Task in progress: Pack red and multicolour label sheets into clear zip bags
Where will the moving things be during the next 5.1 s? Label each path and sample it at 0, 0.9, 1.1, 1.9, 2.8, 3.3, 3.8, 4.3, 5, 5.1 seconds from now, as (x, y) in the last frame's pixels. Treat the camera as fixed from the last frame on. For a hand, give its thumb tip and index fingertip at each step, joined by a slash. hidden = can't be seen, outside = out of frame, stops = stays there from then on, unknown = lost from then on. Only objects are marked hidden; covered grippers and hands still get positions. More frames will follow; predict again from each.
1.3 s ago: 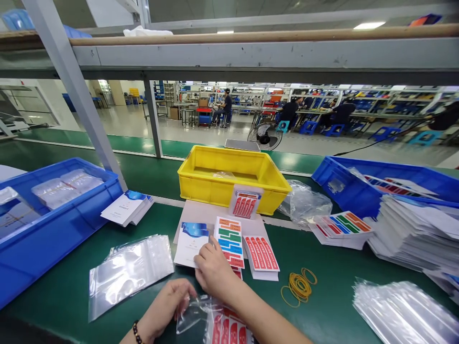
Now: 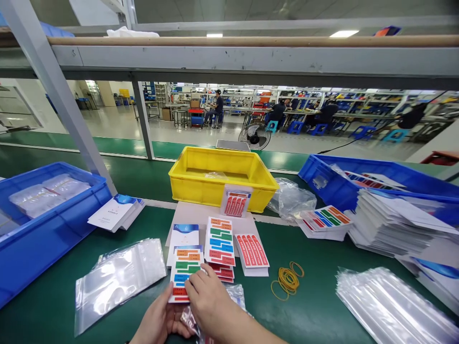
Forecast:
clear zip bag: (231, 298) (231, 298) (231, 298) hidden (225, 324) (227, 326) (225, 311) (227, 304) (227, 308) (226, 310)
white and blue booklet: (186, 254) (228, 261) (223, 257) (220, 256) (254, 247) (231, 255) hidden hidden hidden hidden
multicolour label sheet: (186, 274) (221, 294) (216, 291) hidden hidden hidden hidden hidden hidden hidden
red label sheet: (252, 250) (252, 249) (252, 247) (217, 293) (237, 266) (228, 288) (224, 304) (226, 311) (227, 313) (226, 315)
left hand: (176, 279)/(193, 298) (222, 274)/(223, 282) (217, 269)/(221, 278) (220, 280)/(225, 279) (220, 292)/(222, 304) (223, 287)/(224, 300) (221, 281)/(222, 292) (222, 281)/(218, 280) (219, 278)/(212, 286) (217, 279)/(211, 288)
right hand: (189, 297)/(185, 288) (257, 264)/(250, 254) (264, 258)/(253, 250) (226, 303)/(223, 283) (254, 254)/(254, 250) (238, 269)/(236, 256) (234, 278)/(230, 272) (232, 292)/(222, 290) (234, 286)/(233, 289) (234, 287)/(233, 291)

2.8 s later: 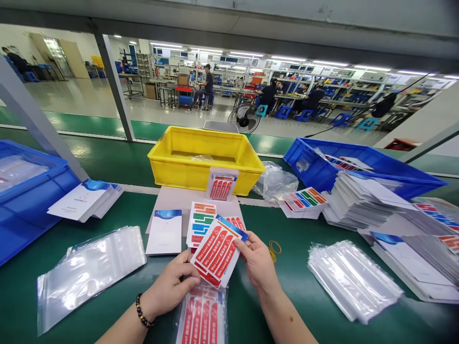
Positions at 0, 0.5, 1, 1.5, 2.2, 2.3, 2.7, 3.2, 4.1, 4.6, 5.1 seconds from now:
clear zip bag: (202, 311) (204, 313) (201, 300) (204, 293) (204, 296) (203, 298) (203, 301) (202, 309) (209, 311) (205, 313) (205, 313)
white and blue booklet: (235, 231) (212, 241) hidden hidden hidden hidden hidden hidden hidden hidden hidden
red label sheet: (217, 252) (207, 275) (201, 293) (203, 300) (204, 302) (202, 303) (202, 307) (201, 315) (208, 318) (202, 319) (202, 319)
clear zip bag: (92, 275) (92, 275) (92, 275) (92, 275) (92, 275) (92, 275) (92, 275) (92, 275) (92, 275) (101, 264) (170, 305)
left hand: (199, 277)/(201, 289) (203, 273)/(203, 284) (201, 268)/(202, 278) (201, 268)/(198, 265) (198, 264)/(192, 272) (197, 265)/(191, 274) (199, 271)/(194, 281) (196, 279)/(199, 270) (197, 319)/(202, 287) (94, 275)/(87, 290) (188, 286)/(184, 301)
right hand: (235, 238)/(235, 234) (218, 254)/(217, 241) (214, 264)/(210, 257) (212, 277)/(202, 276) (214, 270)/(213, 272) (214, 270)/(213, 275) (211, 276)/(209, 281) (207, 274)/(205, 279) (219, 260)/(213, 261) (216, 265)/(210, 265) (195, 290)/(182, 272)

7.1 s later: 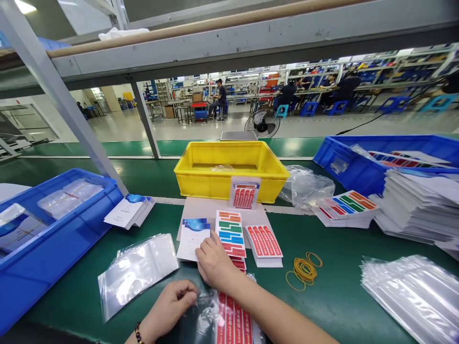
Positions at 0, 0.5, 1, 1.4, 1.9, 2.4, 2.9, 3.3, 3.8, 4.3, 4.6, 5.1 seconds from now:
clear zip bag: (203, 311) (268, 294) (268, 294) (268, 294) (268, 294) (268, 294) (268, 294) (268, 294) (239, 302) (241, 304) (244, 306) (245, 305)
white and blue booklet: (194, 240) (196, 294) (219, 273) (237, 257) (230, 249) (229, 250) (237, 256) (255, 260) (272, 238) (269, 240) (261, 246) (255, 253)
multicolour label sheet: (230, 232) (229, 234) (219, 292) (231, 291) (227, 285) hidden hidden hidden hidden hidden hidden hidden
red label sheet: (264, 241) (264, 241) (264, 241) (263, 240) (262, 239) (227, 285) (233, 292) (238, 283) (250, 248) (249, 259) (247, 268) (242, 281)
left hand: (197, 290)/(199, 300) (195, 286)/(204, 280) (212, 269)/(228, 281) (233, 274)/(238, 282) (221, 256)/(233, 268) (229, 269)/(236, 274) (236, 283)/(245, 286) (237, 285)/(242, 279) (234, 302)/(244, 296) (234, 285)/(237, 293) (237, 287)/(236, 295) (239, 284)/(237, 292)
right hand: (200, 261)/(198, 258) (235, 254)/(226, 237) (230, 308)/(223, 294) (267, 254)/(262, 244) (273, 257)/(260, 246) (231, 304)/(224, 297) (250, 262)/(256, 273) (251, 261)/(253, 261) (271, 243)/(272, 243) (268, 245)/(268, 244) (261, 250)/(259, 246) (254, 260)/(250, 251)

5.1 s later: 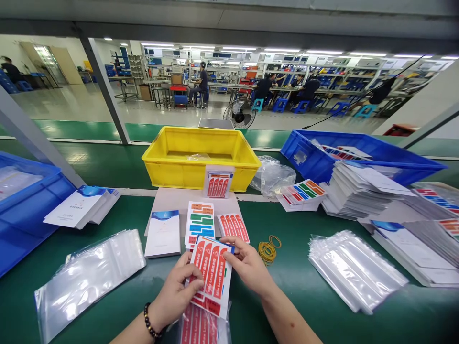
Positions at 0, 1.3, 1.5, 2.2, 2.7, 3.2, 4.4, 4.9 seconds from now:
clear zip bag: (204, 315) (197, 307) (199, 308) (198, 311) (208, 306) (208, 307) (194, 297) (194, 297)
red label sheet: (209, 275) (197, 316) (200, 318) (197, 320) (207, 319) (211, 320) (193, 304) (193, 304)
clear zip bag: (90, 281) (90, 281) (90, 281) (90, 281) (90, 281) (90, 281) (160, 292) (161, 288)
left hand: (205, 279)/(203, 287) (197, 277)/(200, 272) (194, 273)/(187, 273) (200, 277)/(196, 286) (206, 302)/(214, 276) outside/(228, 290) (162, 289)/(162, 302) (190, 265)/(189, 283)
right hand: (222, 253)/(219, 243) (210, 276)/(212, 281) (211, 277)/(212, 282) (205, 277)/(207, 284) (220, 253)/(217, 252) (218, 254)/(215, 260) (191, 292)/(182, 283) unknown

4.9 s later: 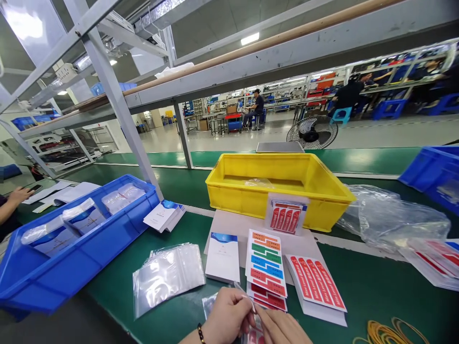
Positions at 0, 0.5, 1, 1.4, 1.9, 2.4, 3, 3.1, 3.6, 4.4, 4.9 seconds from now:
clear zip bag: (226, 308) (256, 323) (250, 329) (251, 332) hidden hidden (243, 341) (243, 337) outside stops
white and blue booklet: (223, 257) (223, 257) (223, 257) (223, 257) (221, 255) (221, 256) (222, 253) (221, 254) (243, 316) hidden hidden
multicolour label sheet: (266, 263) (266, 263) (266, 263) (266, 263) (266, 263) (266, 263) (266, 263) (266, 263) (262, 261) (269, 314) (267, 312)
left hand: (255, 300)/(253, 320) (260, 322)/(253, 335) (250, 299)/(252, 313) (236, 324)/(237, 334) outside outside (243, 320)/(262, 343) (227, 289)/(256, 314) (238, 313)/(254, 311) (259, 281)/(276, 297) (263, 284)/(269, 295)

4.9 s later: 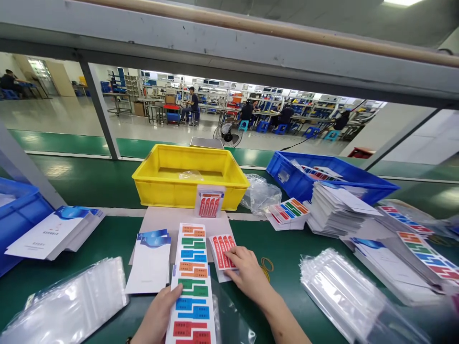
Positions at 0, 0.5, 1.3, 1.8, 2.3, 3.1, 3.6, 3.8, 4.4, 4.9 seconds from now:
clear zip bag: (231, 320) (231, 320) (208, 325) (195, 328) (196, 342) outside outside outside (195, 335) (196, 333)
white and blue booklet: hidden hidden hidden (230, 228) (233, 260) (217, 268) hidden hidden hidden hidden
multicolour label sheet: (191, 306) (192, 308) (193, 269) hidden hidden hidden hidden hidden hidden hidden
red label sheet: (224, 251) (224, 251) (190, 310) (223, 258) (210, 281) (205, 305) outside outside outside outside
left hand: (189, 280)/(194, 286) (189, 283)/(194, 285) (191, 292)/(197, 291) (189, 320)/(186, 329) (196, 314)/(193, 327) (200, 314)/(200, 325) (194, 307)/(194, 296) (195, 307)/(186, 315) (192, 301)/(181, 311) (194, 304)/(182, 313)
right hand: (229, 268)/(223, 257) (231, 263)/(225, 257) (206, 317)/(200, 307) (236, 256)/(235, 252) (225, 266)/(224, 259) (221, 275)/(217, 267) (203, 312)/(195, 315) (203, 315)/(197, 301) (201, 310)/(209, 322) (207, 314)/(210, 320)

